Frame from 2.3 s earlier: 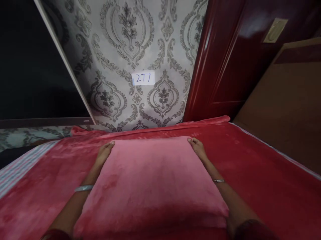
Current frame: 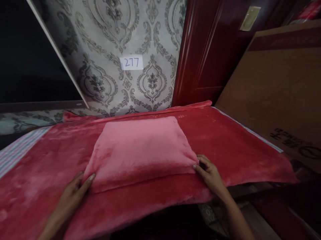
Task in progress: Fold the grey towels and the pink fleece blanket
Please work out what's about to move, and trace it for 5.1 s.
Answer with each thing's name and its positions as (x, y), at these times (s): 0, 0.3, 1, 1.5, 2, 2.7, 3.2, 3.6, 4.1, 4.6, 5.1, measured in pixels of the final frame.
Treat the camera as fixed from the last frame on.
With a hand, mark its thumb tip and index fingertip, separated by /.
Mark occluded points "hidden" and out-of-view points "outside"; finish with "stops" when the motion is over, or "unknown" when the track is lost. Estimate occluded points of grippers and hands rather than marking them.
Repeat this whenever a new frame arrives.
right hand: (192, 164)/(192, 163) (201, 152)/(198, 146) (145, 131)/(146, 125) (145, 130)/(146, 124) (158, 127)/(158, 123) (158, 128)/(158, 124) (156, 128)/(157, 123) (148, 155)/(144, 144) (148, 155)/(144, 144) (155, 152)/(152, 140) (146, 155)/(136, 147)

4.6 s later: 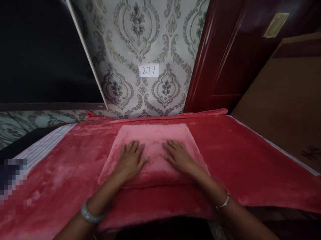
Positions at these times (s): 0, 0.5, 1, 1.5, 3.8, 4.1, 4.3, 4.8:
folded pink fleece blanket: (154, 152) (154, 152) (154, 152) (154, 152) hidden (152, 164) stops
left hand: (146, 157)/(144, 145) (154, 187)/(162, 169) (151, 189)/(161, 170) (135, 147)/(133, 137) unknown
right hand: (166, 156)/(163, 144) (157, 158)/(148, 149) (159, 156)/(153, 145) (175, 142)/(176, 133) unknown

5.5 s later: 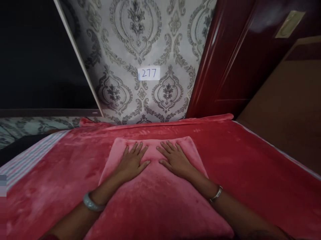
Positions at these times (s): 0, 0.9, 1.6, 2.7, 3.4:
left hand: (149, 161)/(148, 147) (128, 151)/(127, 142) (146, 213)/(150, 185) (107, 175)/(102, 164) unknown
right hand: (159, 161)/(157, 148) (179, 148)/(178, 139) (170, 206)/(164, 180) (204, 182)/(202, 162) (197, 159)/(192, 149)

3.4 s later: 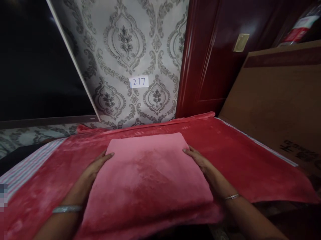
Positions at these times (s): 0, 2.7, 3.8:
folded pink fleece blanket: (148, 173) (139, 159) (142, 158)
right hand: (182, 149)/(179, 143) (192, 166)/(191, 171) (195, 170)/(193, 174)

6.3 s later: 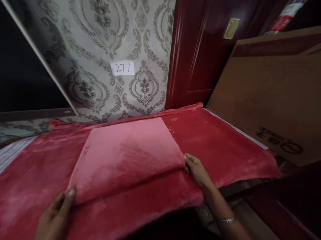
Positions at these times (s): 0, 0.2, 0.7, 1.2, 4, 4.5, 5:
folded pink fleece blanket: (127, 155) (128, 154) (129, 155) (127, 156) (129, 149) (134, 155) (132, 154)
right hand: (183, 155)/(185, 164) (180, 157)/(181, 163) (180, 146)/(182, 154) (177, 147)/(177, 152) (156, 121)/(158, 123) (160, 123)/(160, 126) (156, 117)/(157, 108)

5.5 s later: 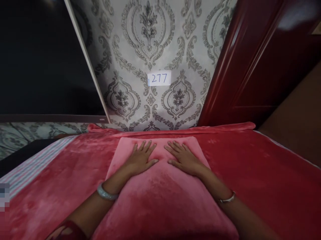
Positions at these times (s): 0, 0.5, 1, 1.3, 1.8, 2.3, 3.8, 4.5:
right hand: (167, 161)/(165, 147) (171, 161)/(168, 148) (179, 161)/(178, 148) (181, 160)/(180, 149) (168, 204)/(165, 177) (168, 205)/(164, 176) (166, 175)/(164, 156) (176, 152)/(176, 141)

